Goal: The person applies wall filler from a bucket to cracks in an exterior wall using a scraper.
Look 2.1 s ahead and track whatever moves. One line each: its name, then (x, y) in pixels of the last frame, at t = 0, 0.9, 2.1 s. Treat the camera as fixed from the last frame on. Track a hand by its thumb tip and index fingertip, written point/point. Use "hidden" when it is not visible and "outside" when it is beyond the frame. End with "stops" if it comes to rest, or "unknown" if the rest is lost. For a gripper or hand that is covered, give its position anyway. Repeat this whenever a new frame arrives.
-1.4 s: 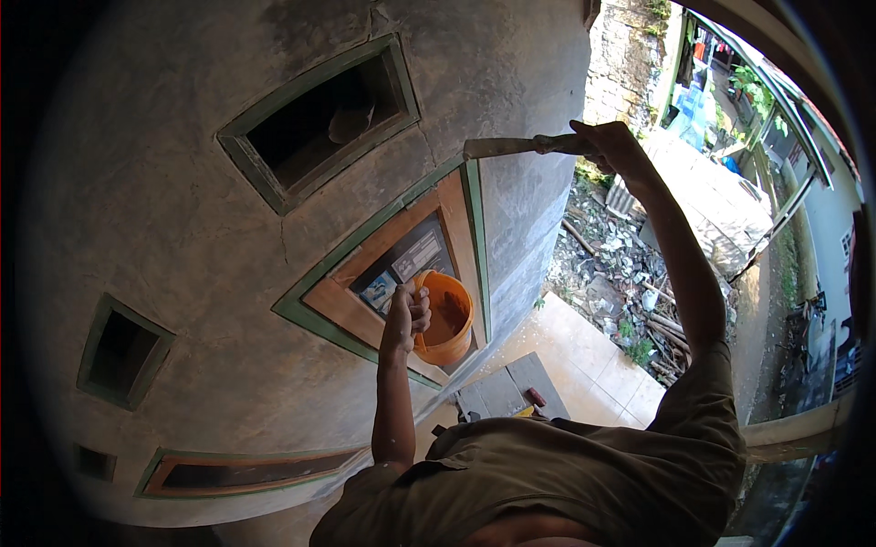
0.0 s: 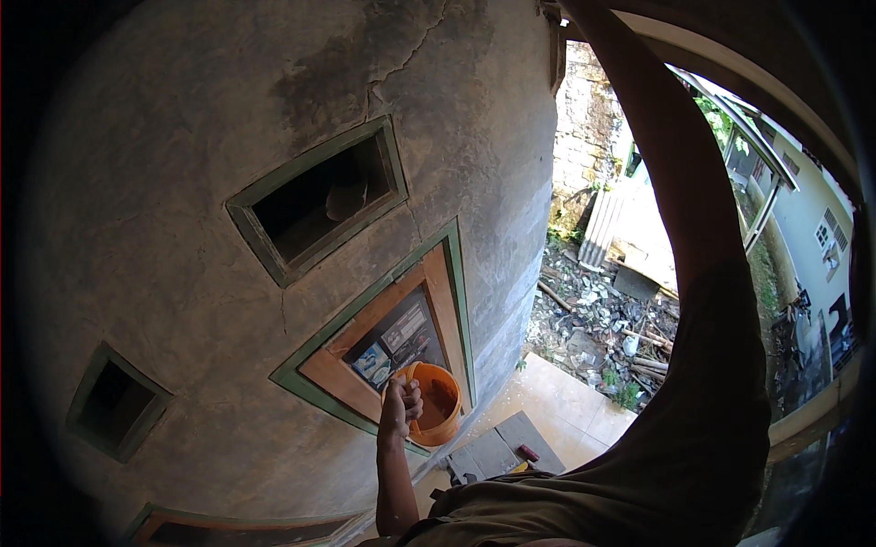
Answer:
small orange plastic bucket: hidden (414, 416) (390, 418)
right hand: outside outside/(524, 15) (472, 15)/(491, 37)

